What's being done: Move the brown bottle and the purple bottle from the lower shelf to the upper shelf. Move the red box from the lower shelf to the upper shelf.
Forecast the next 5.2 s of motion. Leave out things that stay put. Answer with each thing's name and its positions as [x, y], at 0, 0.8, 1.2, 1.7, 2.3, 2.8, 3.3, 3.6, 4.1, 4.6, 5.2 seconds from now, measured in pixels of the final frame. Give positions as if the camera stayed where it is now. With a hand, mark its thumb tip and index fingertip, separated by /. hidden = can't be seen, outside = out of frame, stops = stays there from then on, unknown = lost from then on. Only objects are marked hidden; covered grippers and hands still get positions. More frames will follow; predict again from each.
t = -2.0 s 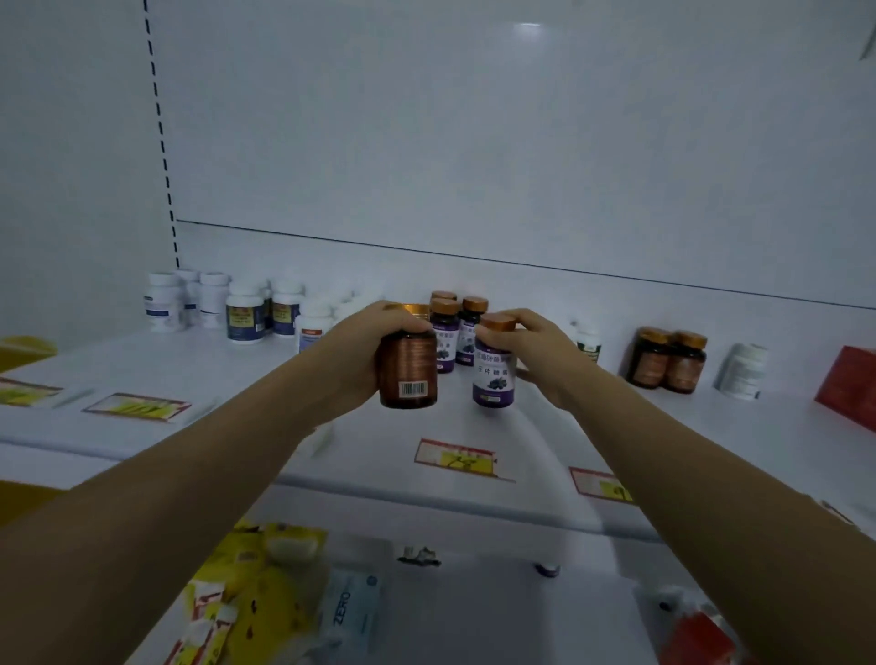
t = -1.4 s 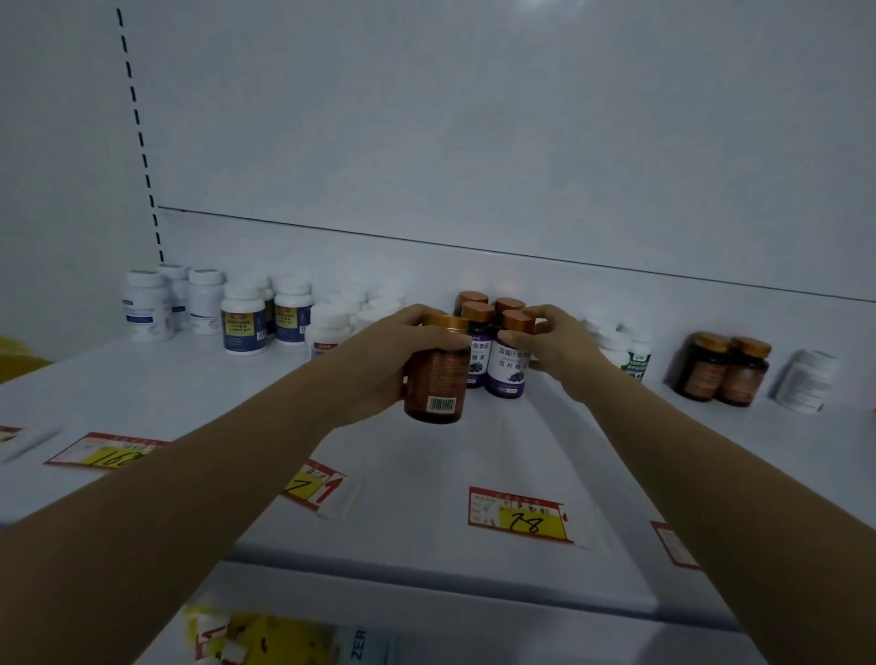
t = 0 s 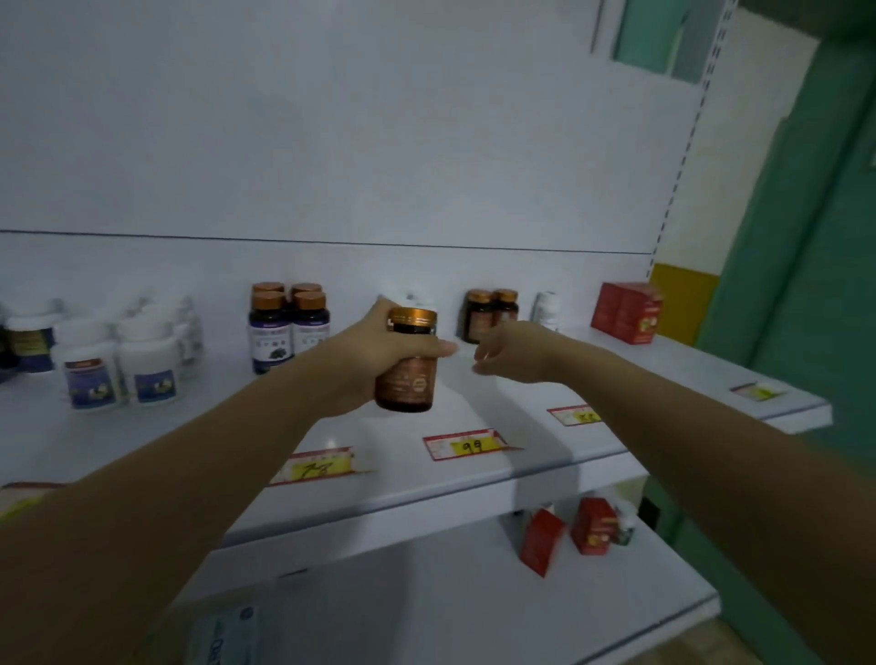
brown bottle with copper cap: [407, 361] [515, 342] [494, 327] stops
red box with cartoon chick: [541, 542] [541, 542] [541, 542] [541, 542] [541, 542] [541, 542] [541, 542] [553, 535] [577, 552] [791, 599] outside
red box with cartoon chick: [593, 525] [593, 525] [593, 525] [593, 525] [593, 525] [593, 525] [593, 525] [595, 527] [624, 540] [839, 559] outside
left hand: [458, 350]/[430, 320] [533, 356]/[519, 319] [512, 337]/[486, 320] [506, 353]/[483, 338] [714, 408]/[662, 388] [741, 588]/[683, 567] [602, 551]/[558, 520] [577, 531]/[543, 498] [599, 542]/[571, 525] [850, 582]/[783, 555] outside
right hand: [470, 365]/[475, 361] [593, 342]/[582, 339] [573, 340]/[563, 336] [577, 343]/[566, 336] [735, 391]/[706, 370] [759, 549]/[750, 549] [639, 521]/[615, 492] [610, 523]/[593, 496] [632, 536]/[611, 506] [868, 515]/[778, 513] outside

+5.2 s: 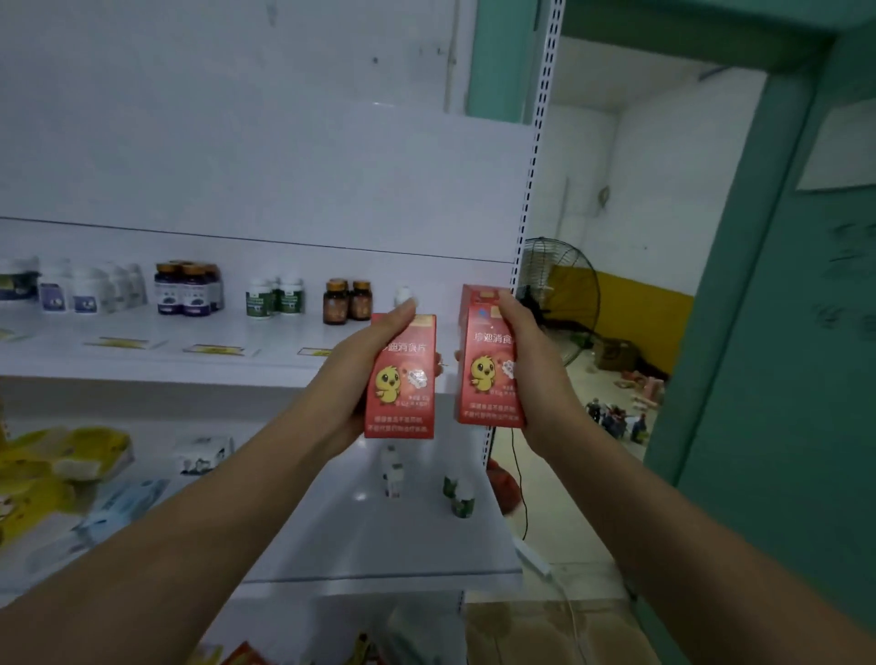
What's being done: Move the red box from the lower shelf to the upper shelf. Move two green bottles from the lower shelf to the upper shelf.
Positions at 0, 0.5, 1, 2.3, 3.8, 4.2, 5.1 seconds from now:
red box with cartoon chick: [401, 376] [502, 328] [497, 315] [486, 315] stops
red box with cartoon chick: [491, 365] [567, 325] [528, 315] [506, 313] stops
left hand: [423, 313]/[438, 337] [522, 311]/[509, 297] [512, 309]/[496, 293] [490, 338]/[482, 320] [529, 420]/[504, 397] [470, 518]/[446, 497] [441, 491]/[453, 454]
right hand: [498, 301]/[474, 321] [569, 274]/[552, 293] [527, 294]/[524, 294] [500, 321]/[501, 293] [551, 398]/[547, 382] [522, 489]/[521, 476] [463, 502]/[468, 474]

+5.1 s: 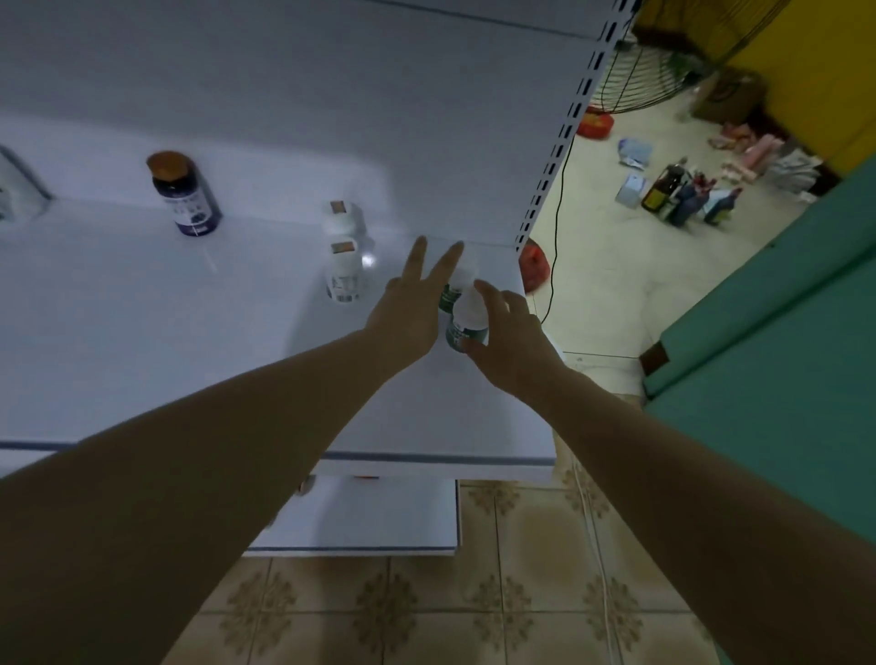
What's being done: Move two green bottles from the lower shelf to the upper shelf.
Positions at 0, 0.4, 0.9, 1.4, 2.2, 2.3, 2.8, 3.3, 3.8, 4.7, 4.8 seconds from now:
white bottle with green label: [452, 291] [451, 300] [450, 312] [400, 424] hidden hidden hidden hidden hidden outside outside
white bottle with green label: [467, 321] [468, 329] [465, 346] [469, 437] hidden hidden hidden hidden hidden outside outside
left hand: [420, 311]/[454, 236] [462, 282]/[474, 248] [458, 299]/[462, 275] [412, 416]/[412, 373] unknown
right hand: [461, 337]/[480, 281] [464, 313]/[474, 289] [468, 327]/[471, 304] [464, 425]/[479, 387] unknown

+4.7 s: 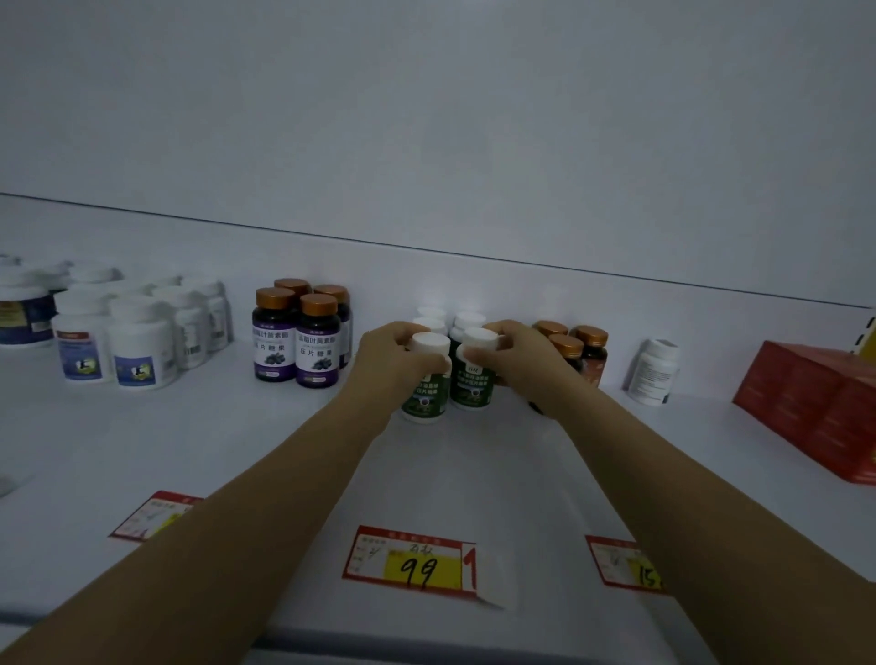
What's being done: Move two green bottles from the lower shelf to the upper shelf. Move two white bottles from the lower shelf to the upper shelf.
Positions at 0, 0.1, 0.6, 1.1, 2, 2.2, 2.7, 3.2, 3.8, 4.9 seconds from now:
white bottle with mountain label: [578, 600] [578, 600] [578, 600] [578, 600] [578, 600] [578, 600] [578, 600] [578, 600] [578, 600] outside
white bottle with mountain label: [597, 648] [597, 648] [597, 648] [597, 648] [597, 648] [597, 648] [597, 648] [597, 648] [595, 656] outside
left hand: [449, 362]/[435, 332] [450, 359]/[435, 330] [444, 378]/[426, 346] [442, 331]/[415, 325] [489, 602]/[442, 507] outside outside outside/[574, 633] [572, 610]/[606, 563] outside
right hand: [462, 349]/[475, 334] [461, 349]/[476, 334] [452, 359]/[474, 332] [477, 372]/[494, 322] [597, 613]/[583, 509] outside outside outside outside/[598, 616] outside

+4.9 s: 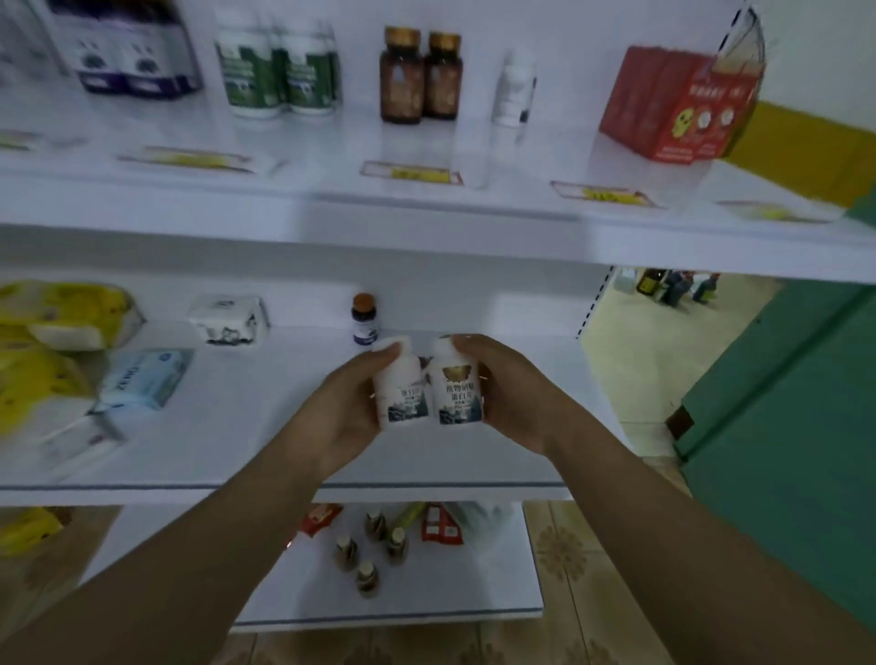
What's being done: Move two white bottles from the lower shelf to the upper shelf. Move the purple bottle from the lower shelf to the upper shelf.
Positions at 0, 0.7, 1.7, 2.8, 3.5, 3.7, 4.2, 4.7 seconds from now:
white bottle with mountain label: [401, 384] hidden outside [522, 98] stops
white bottle with mountain label: [456, 383] hidden outside [550, 92] [553, 80] [562, 73] [553, 86] [553, 86]

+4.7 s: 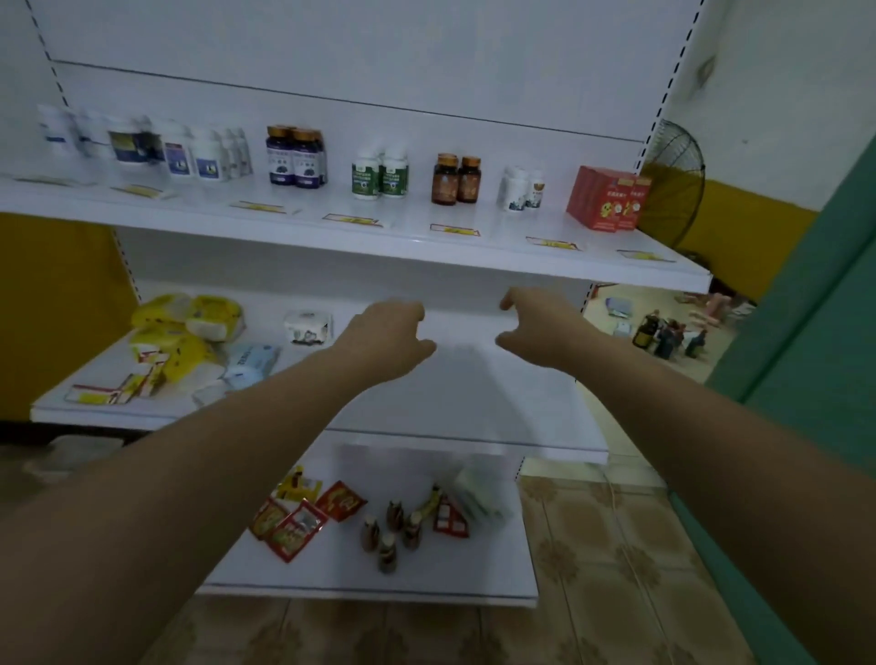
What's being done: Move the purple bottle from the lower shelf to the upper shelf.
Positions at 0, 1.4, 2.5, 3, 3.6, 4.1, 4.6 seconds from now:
purple bottle with orange cap: [404, 334] [404, 334] [380, 350] [351, 331] [344, 145] [288, 130] [272, 150]
left hand: [434, 337]/[420, 312] [382, 383]/[365, 372] [386, 370]/[367, 348] [356, 376]/[351, 341] [251, 244]/[243, 213] [170, 191]/[166, 166] [202, 175]/[205, 156]
right hand: [500, 332]/[502, 300] [420, 379]/[420, 351] [374, 334]/[379, 329] [329, 300]/[348, 307] [319, 84]/[335, 104] [263, 79]/[282, 96] [253, 116]/[270, 121]

